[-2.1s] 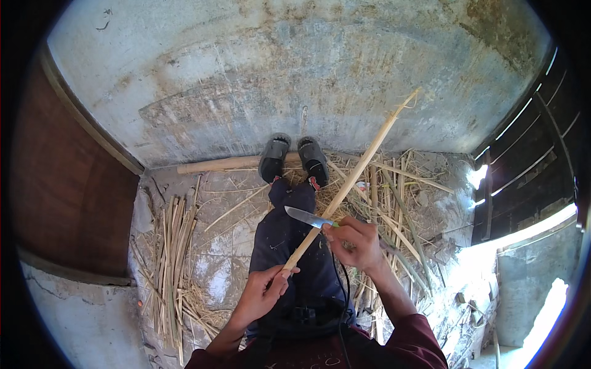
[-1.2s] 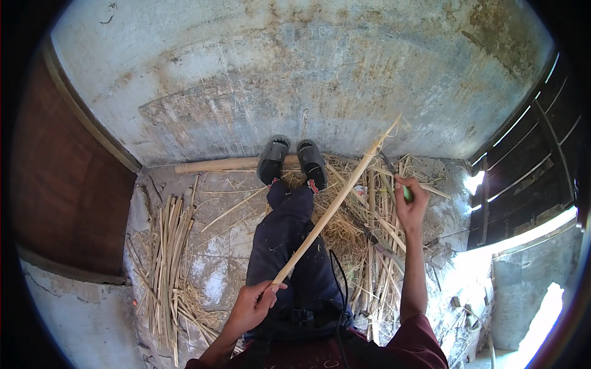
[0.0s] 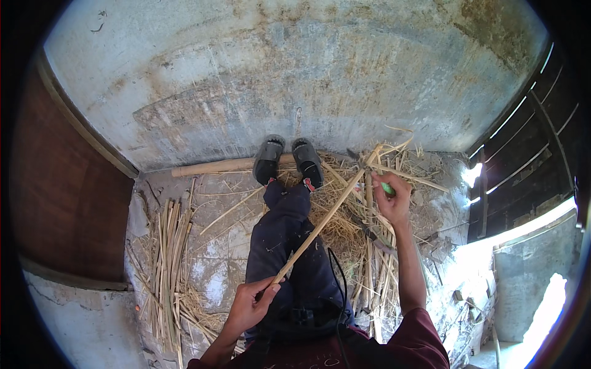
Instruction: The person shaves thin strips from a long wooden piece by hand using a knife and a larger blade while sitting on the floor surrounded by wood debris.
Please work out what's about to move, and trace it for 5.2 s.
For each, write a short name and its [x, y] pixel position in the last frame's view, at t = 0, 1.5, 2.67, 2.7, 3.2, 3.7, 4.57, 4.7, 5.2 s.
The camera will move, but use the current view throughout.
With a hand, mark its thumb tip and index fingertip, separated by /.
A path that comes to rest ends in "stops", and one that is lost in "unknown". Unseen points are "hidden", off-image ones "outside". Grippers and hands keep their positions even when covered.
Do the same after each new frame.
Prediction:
long flat bamboo strip: [331, 213] [338, 190] [336, 191] [336, 191] [328, 193] [335, 191] [336, 192] [334, 194] [333, 196]
green-handled knife: [371, 172] [317, 235] [307, 248] [307, 247] [338, 214] [305, 248] [304, 248] [314, 235] [312, 241]
left hand: [276, 287]/[282, 280] [295, 271]/[292, 264] [295, 270]/[290, 260] [295, 270]/[290, 260] [289, 272]/[284, 265] [297, 269]/[290, 259] [297, 269]/[290, 261] stops
right hand: [377, 180]/[375, 177] [328, 244]/[326, 241] [319, 256]/[314, 253] [319, 256]/[314, 252] [342, 226]/[342, 223] [318, 256]/[313, 252] [318, 256]/[315, 254] [323, 248]/[322, 246] [323, 249]/[323, 248]

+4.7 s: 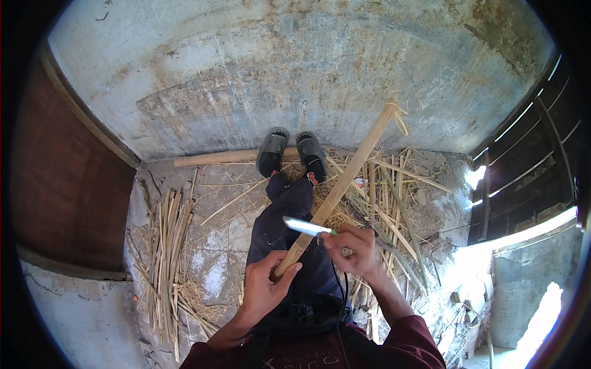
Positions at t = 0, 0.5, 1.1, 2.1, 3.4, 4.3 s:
green-handled knife: [318, 231] [315, 236] [356, 197] [333, 218] [327, 225] [326, 226]
left hand: [299, 265]/[292, 257] [297, 267]/[290, 260] [288, 275]/[286, 266] [290, 276]/[287, 268] stops
right hand: [326, 244]/[325, 242] [326, 245]/[326, 244] [358, 204]/[361, 205] [340, 230]/[340, 227] [336, 236]/[337, 233] [334, 241]/[333, 236]

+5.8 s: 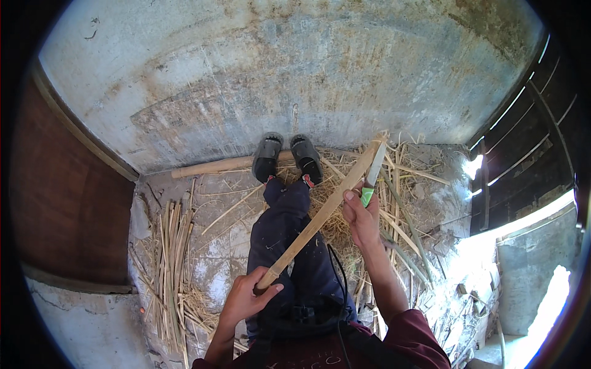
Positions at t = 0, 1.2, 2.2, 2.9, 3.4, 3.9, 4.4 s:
long flat bamboo strip: [325, 212] [310, 219] [311, 231] [308, 234] [294, 240] [307, 243] [315, 237]
green-handled knife: [372, 178] [325, 225] [343, 209] [366, 192] [351, 205] [345, 197] [378, 177]
left hand: [279, 285]/[270, 279] [296, 239]/[305, 246] [297, 255]/[300, 264] [294, 259]/[304, 257] [289, 237]/[310, 251] [303, 235]/[316, 255] [304, 269]/[310, 271]
right hand: [346, 193]/[350, 188] [329, 235]/[334, 222] [355, 220]/[351, 215] [375, 196]/[372, 194] [352, 216]/[355, 202] [332, 208]/[335, 196] [356, 193]/[355, 190]

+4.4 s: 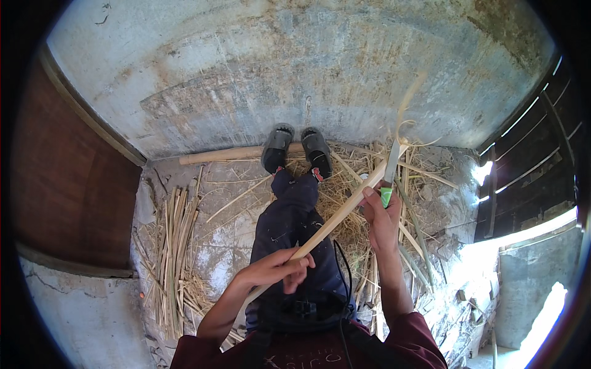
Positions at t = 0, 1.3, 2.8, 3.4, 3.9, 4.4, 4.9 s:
long flat bamboo strip: [322, 232] [321, 220] [328, 221] [325, 219] [331, 219] stops
green-handled knife: [390, 175] [312, 240] stops
left hand: [308, 265]/[314, 266] [303, 246]/[313, 262] [307, 249]/[306, 262] [302, 249]/[302, 266] [304, 249]/[304, 257] [300, 248]/[301, 266] [304, 248]/[307, 250]
right hand: [366, 191]/[366, 187] [327, 255]/[321, 251] [329, 256]/[325, 255] [326, 260]/[319, 256] [325, 258]/[324, 258] [324, 258]/[323, 259] [327, 258]/[321, 255]

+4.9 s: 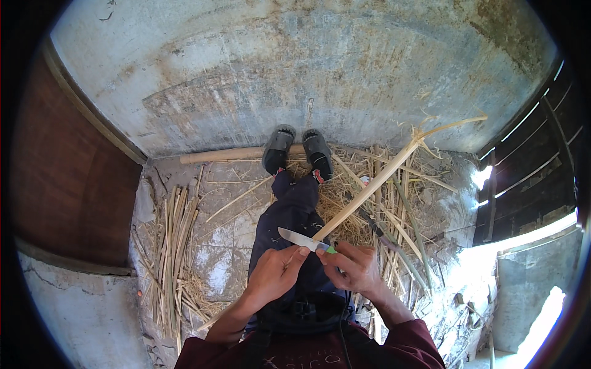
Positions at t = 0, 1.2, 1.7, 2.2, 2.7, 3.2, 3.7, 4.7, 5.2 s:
long flat bamboo strip: [334, 222] [320, 214] [330, 219] [328, 224] [321, 223] [325, 220] [333, 227] [327, 218] [329, 221]
green-handled knife: [312, 244] [312, 239] [311, 245] [326, 239] [369, 209] [340, 215] [354, 194] [343, 213] [349, 205]
left hand: [304, 249]/[307, 251] [295, 247]/[291, 268] [303, 252]/[297, 273] [302, 255]/[294, 274] [292, 254]/[284, 277] [295, 255]/[287, 273] [296, 265]/[292, 274] [294, 259]/[290, 266] [300, 260]/[289, 262]
right hand: [327, 259]/[321, 256] [323, 253]/[323, 252] [327, 256]/[323, 255] [340, 252]/[335, 248] [372, 226]/[369, 225] [354, 230]/[351, 226] [376, 206]/[372, 203] [353, 221]/[349, 206] [358, 206]/[356, 201]

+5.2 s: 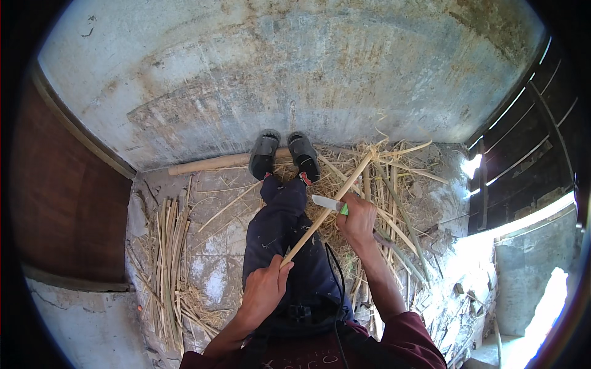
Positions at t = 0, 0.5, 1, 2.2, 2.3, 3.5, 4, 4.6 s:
long flat bamboo strip: [317, 223] [313, 226] [319, 210] [321, 220] [322, 217] [319, 225] [322, 229] [309, 224]
green-handled knife: [336, 206] [362, 180] [327, 216] [347, 198] [337, 208] [363, 184] [367, 184] [351, 180]
left hand: [290, 264]/[281, 267] [283, 273]/[276, 276] [283, 261]/[282, 267] [282, 268]/[283, 277] [283, 265]/[285, 279] [282, 274]/[282, 286] [286, 277]/[283, 282] [280, 268]/[276, 273]
right hand: [345, 206]/[343, 201] [365, 187]/[362, 181] [336, 218]/[332, 211] [352, 203]/[349, 195] [343, 213]/[338, 204] [358, 191]/[355, 191] [364, 184]/[365, 184] [351, 183]/[354, 183]

